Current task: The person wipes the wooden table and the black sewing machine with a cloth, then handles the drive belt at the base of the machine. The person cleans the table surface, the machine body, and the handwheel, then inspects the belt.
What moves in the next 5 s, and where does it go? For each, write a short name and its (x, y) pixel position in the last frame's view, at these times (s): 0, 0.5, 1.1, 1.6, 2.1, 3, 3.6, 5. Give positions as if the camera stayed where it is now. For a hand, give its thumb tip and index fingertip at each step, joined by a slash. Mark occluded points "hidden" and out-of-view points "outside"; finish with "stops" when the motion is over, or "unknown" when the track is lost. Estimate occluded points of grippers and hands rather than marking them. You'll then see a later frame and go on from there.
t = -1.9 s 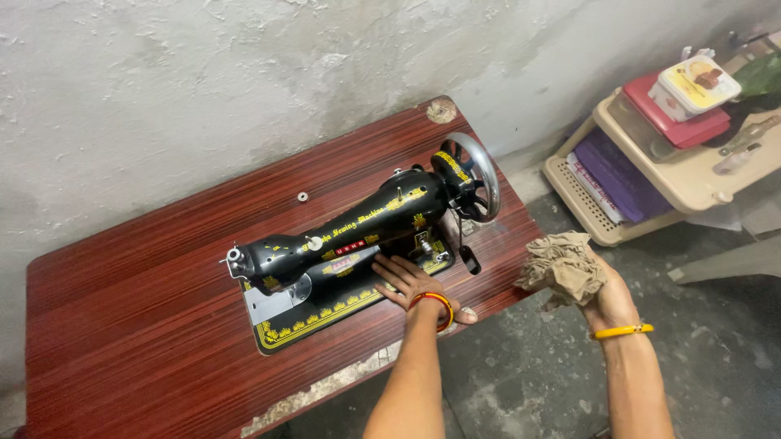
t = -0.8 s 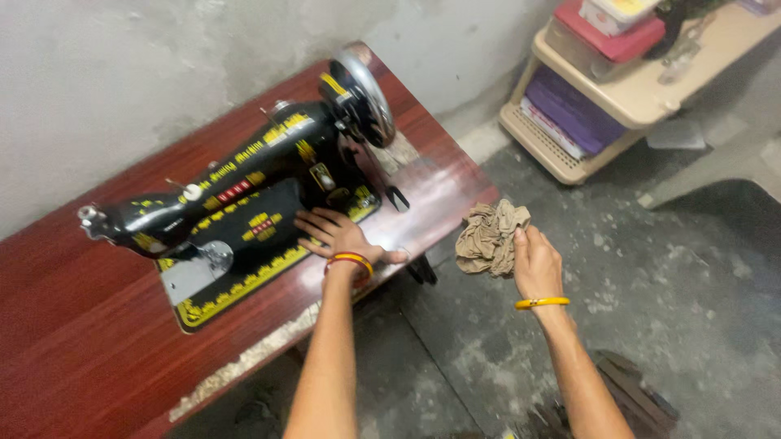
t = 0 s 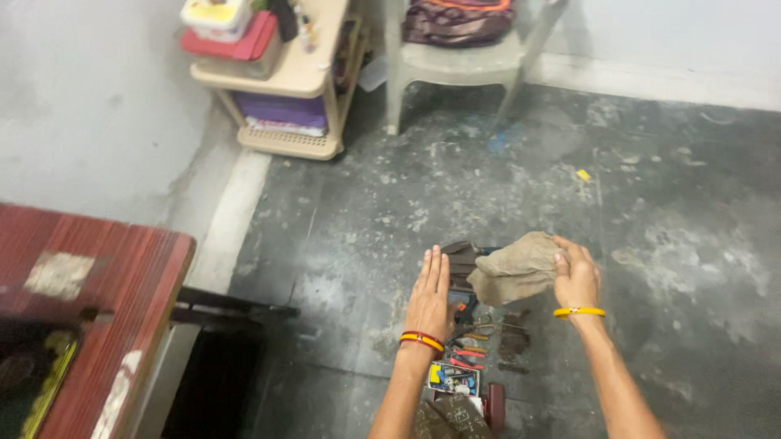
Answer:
beige cloth rag: (516, 268) (584, 310) (276, 291) outside outside hidden hidden hidden
left hand: (454, 307)/(443, 255) (505, 321)/(508, 263) (326, 351)/(244, 327) outside outside outside unknown
right hand: (558, 256)/(557, 238) (594, 279)/(598, 254) (293, 309)/(253, 285) outside outside outside unknown

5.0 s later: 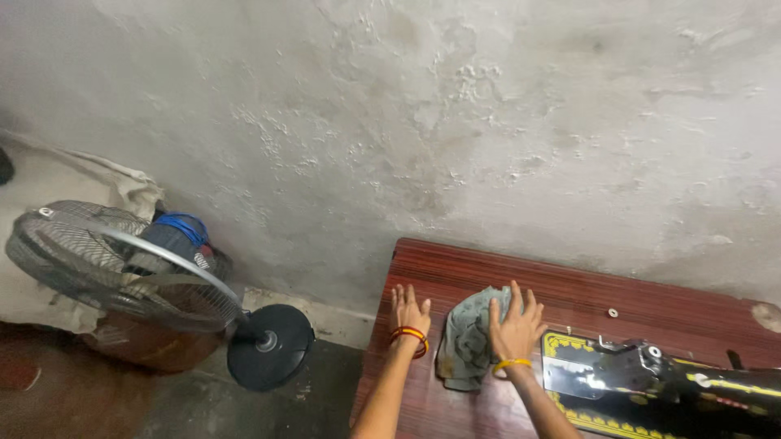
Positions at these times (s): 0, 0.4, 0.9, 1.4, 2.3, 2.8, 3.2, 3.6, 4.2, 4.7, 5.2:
blue-grey cloth rag: (471, 335) (502, 329) (450, 307) (552, 309) (466, 361) (549, 300) (478, 353) (535, 350) (444, 311) (560, 347) (532, 320)
left hand: (428, 301)/(407, 283) (416, 319)/(401, 292) (404, 319)/(397, 294) (401, 316)/(396, 291) (394, 322)/(387, 294) (397, 322)/(392, 292) stops
right hand: (492, 302)/(515, 283) (474, 294)/(498, 281) (412, 305)/(409, 281) (524, 280)/(537, 268) (433, 373)/(423, 348) (522, 279)/(525, 262) (438, 353)/(433, 328) (504, 348)/(498, 325) (408, 312)/(406, 290) (522, 324)/(528, 306) (501, 309)/(501, 288)

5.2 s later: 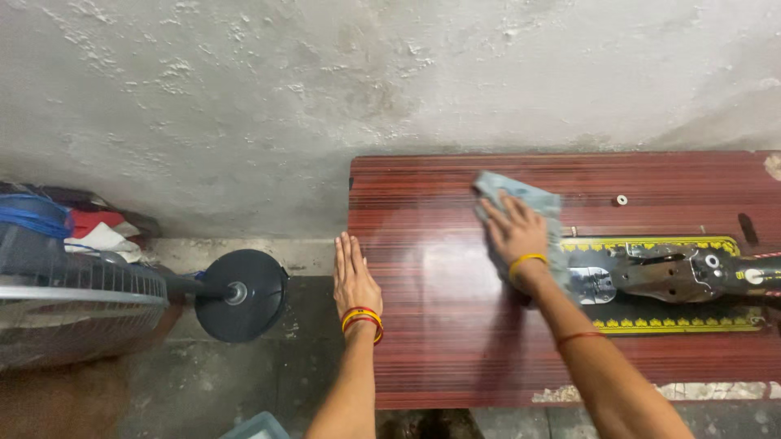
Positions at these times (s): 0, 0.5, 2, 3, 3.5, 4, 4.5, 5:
blue-grey cloth rag: (525, 227) (429, 312) (393, 185) (457, 180) (560, 169) (595, 179) (639, 201) (576, 186)
left hand: (363, 260)/(351, 234) (363, 257)/(351, 231) (358, 254)/(329, 235) (575, 230)/(561, 212) (586, 222)/(607, 214) (535, 188)/(521, 156) (514, 176)/(501, 152) (509, 176)/(502, 148)
right hand: (487, 222)/(484, 197) (390, 318)/(389, 288) (343, 195)/(342, 183) (450, 214)/(420, 191) (575, 199)/(539, 182) (585, 204)/(558, 189) (654, 242)/(623, 244) (556, 215)/(530, 205)

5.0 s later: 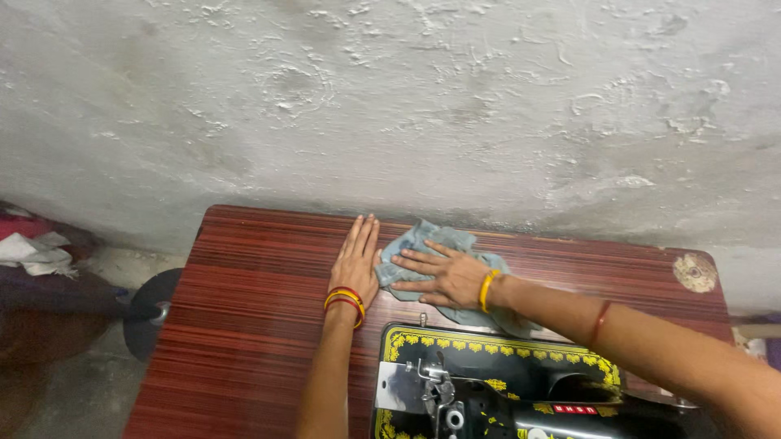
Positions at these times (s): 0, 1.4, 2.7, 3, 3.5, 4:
blue-grey cloth rag: (449, 271) (718, 337) outside outside outside (509, 399)
left hand: (377, 250)/(374, 218) (521, 342)/(575, 277) outside outside outside/(482, 426) outside/(459, 421)
right hand: (421, 301)/(393, 286) (668, 359)/(668, 322) outside outside outside (478, 361)/(501, 329)

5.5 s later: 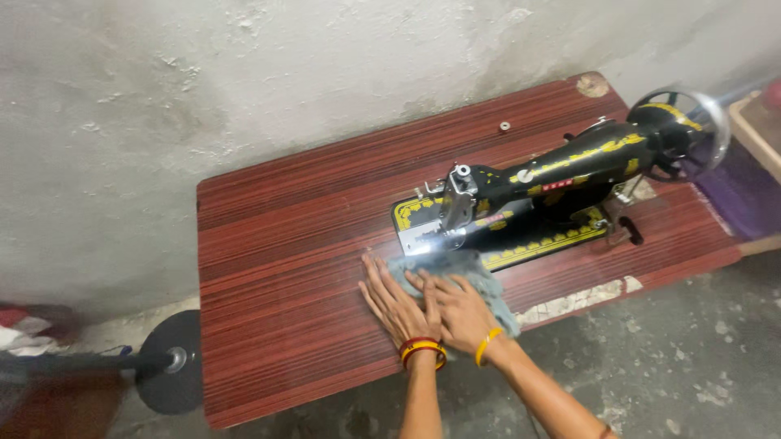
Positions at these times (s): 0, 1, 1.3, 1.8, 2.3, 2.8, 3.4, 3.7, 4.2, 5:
blue-grey cloth rag: (456, 284) (597, 259) (481, 296) (599, 272) (379, 310) (341, 197) (270, 328) (328, 331) (686, 269) (601, 154)
left hand: (428, 274)/(375, 256) (417, 271)/(368, 258) (431, 273)/(380, 251) (438, 274)/(384, 255) (298, 292)/(274, 267) (268, 317)/(245, 286) (214, 325)/(150, 317) (300, 335)/(286, 301) (612, 305)/(612, 242) (607, 294)/(622, 218)
right hand: (426, 323)/(409, 294) (559, 267)/(550, 249) (449, 311)/(441, 291) (558, 267)/(561, 248) (357, 343)/(335, 321) (292, 184)/(294, 159) (226, 365)/(212, 347) (298, 385)/(279, 363) (656, 265)/(653, 237) (553, 151)/(546, 130)

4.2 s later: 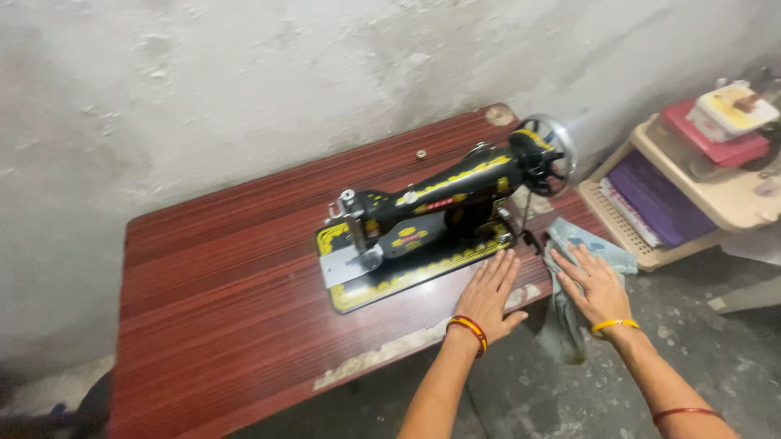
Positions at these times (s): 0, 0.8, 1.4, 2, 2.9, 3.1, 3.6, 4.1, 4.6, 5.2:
blue-grey cloth rag: (583, 278) (510, 180) (556, 239) (564, 254) (442, 169) (435, 179) (433, 193) (456, 189) (442, 179) (437, 203)
left hand: (524, 319)/(515, 259) (523, 308)/(527, 237) (522, 309)/(526, 240) (523, 317)/(512, 264) (386, 207)/(378, 202) (386, 211)/(380, 202) (386, 211)/(383, 205) (389, 213)/(384, 206) (390, 210)/(387, 207) (385, 216)/(379, 211)
right hand: (559, 277)/(554, 251) (469, 180)/(461, 161) (555, 205)/(566, 190) (540, 246)/(548, 221) (424, 201)/(396, 167) (433, 206)/(400, 179) (418, 213)/(391, 181) (438, 217)/(437, 193) (440, 228)/(421, 179) (409, 189)/(396, 180)

